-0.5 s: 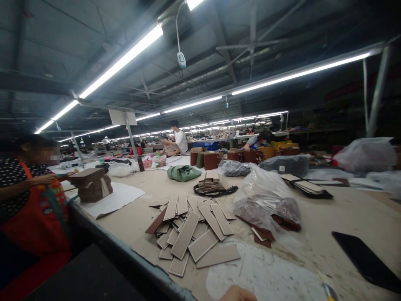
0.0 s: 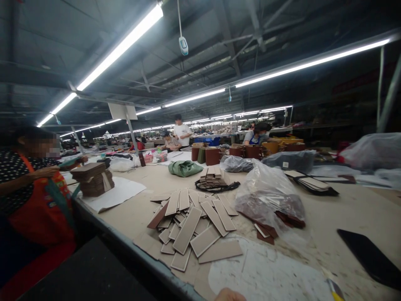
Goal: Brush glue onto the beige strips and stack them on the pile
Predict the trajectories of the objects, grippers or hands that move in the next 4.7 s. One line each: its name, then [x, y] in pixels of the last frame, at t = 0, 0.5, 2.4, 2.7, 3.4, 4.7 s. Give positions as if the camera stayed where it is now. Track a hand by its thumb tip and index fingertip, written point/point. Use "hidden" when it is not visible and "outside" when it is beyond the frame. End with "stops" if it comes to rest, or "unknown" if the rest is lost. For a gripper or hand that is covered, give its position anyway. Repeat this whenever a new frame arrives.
cream backing strip: hidden hidden [266, 288] outside stops

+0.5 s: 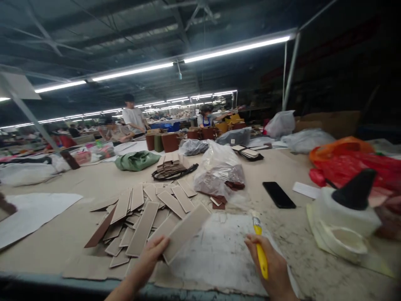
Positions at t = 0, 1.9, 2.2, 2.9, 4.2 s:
yellow-handled glue brush: [260, 249] hidden hidden [380, 249] [357, 255]
cream backing strip: hidden [216, 250] [234, 259] stops

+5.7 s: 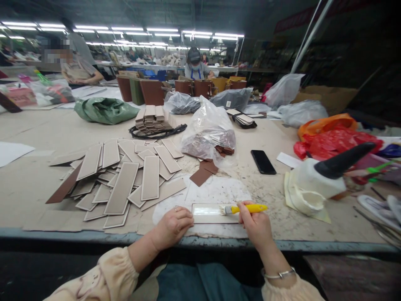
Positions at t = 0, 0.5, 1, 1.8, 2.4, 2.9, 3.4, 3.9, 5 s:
yellow-handled glue brush: [246, 209] [260, 211] [219, 213] [264, 215] [221, 209] [254, 209] [268, 211] [270, 214] [233, 213]
right hand: [240, 203]/[238, 210] [255, 205]/[254, 209] [216, 206]/[215, 212] [257, 209]/[256, 213] [222, 202]/[218, 208] [249, 201]/[247, 213] [262, 204]/[260, 216] [265, 206]/[263, 215] [230, 208]/[228, 215]

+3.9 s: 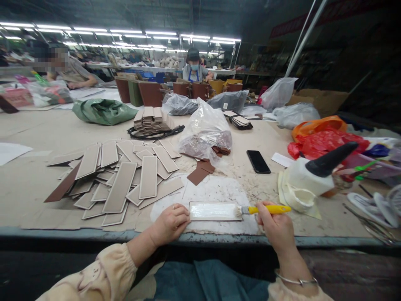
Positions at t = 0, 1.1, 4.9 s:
yellow-handled glue brush: [263, 210] [229, 210] [272, 205]
left hand: [189, 220]/[190, 225] [190, 221]/[190, 224] [182, 212]/[185, 212]
right hand: [259, 203]/[257, 212] [225, 205]/[224, 212] [258, 202]/[262, 204]

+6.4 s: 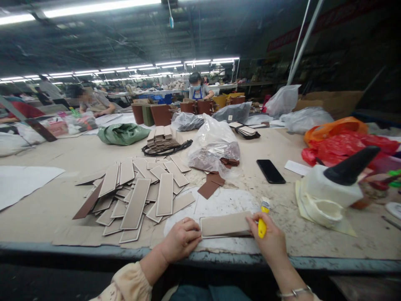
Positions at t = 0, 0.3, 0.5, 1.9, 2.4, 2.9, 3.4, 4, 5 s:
yellow-handled glue brush: [263, 222] [262, 221] [262, 222] [259, 222] [259, 222] [259, 219] [258, 218] [231, 228] hidden
cream backing strip: [227, 229] [227, 229] [227, 228] [225, 226] [225, 226] [225, 226] [224, 226] [222, 226] [216, 223]
plain beige strip: [226, 223] [226, 224] [227, 225] [226, 225] [225, 226] [225, 226] [224, 226] [221, 226] [216, 223]
left hand: [200, 238]/[203, 239] [200, 238]/[203, 239] [201, 238]/[204, 240] [200, 237]/[203, 241] [200, 237]/[203, 240] [201, 237]/[205, 239] [200, 237]/[204, 239] [201, 236]/[204, 240] [212, 239]/[212, 233]
right hand: [249, 218]/[253, 222] [250, 218]/[253, 223] [249, 219]/[253, 223] [249, 219]/[252, 224] [249, 221]/[251, 222] [249, 220]/[251, 222] [248, 221]/[250, 221] [222, 234]/[224, 229] unknown

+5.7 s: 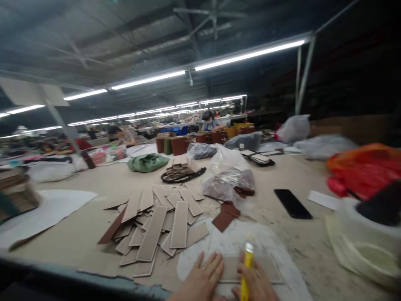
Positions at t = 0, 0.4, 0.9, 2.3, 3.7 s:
yellow-handled glue brush: [246, 272] [262, 266] [297, 261] [290, 267] [324, 271]
cream backing strip: [238, 269] [240, 266] [250, 267] [172, 207] [175, 211]
plain beige strip: [238, 269] [240, 266] [250, 267] [172, 207] [175, 211]
brown strip with cream back: [224, 220] [224, 220] [224, 220] [224, 220] [234, 252]
left hand: [221, 294]/[226, 265] [220, 287]/[226, 261] [226, 274]/[224, 257] [166, 216]/[163, 214] [212, 260]/[216, 258]
right hand: [237, 290]/[232, 273] [251, 278]/[253, 261] [285, 256]/[284, 253] [270, 263]/[273, 264] [313, 265]/[304, 252]

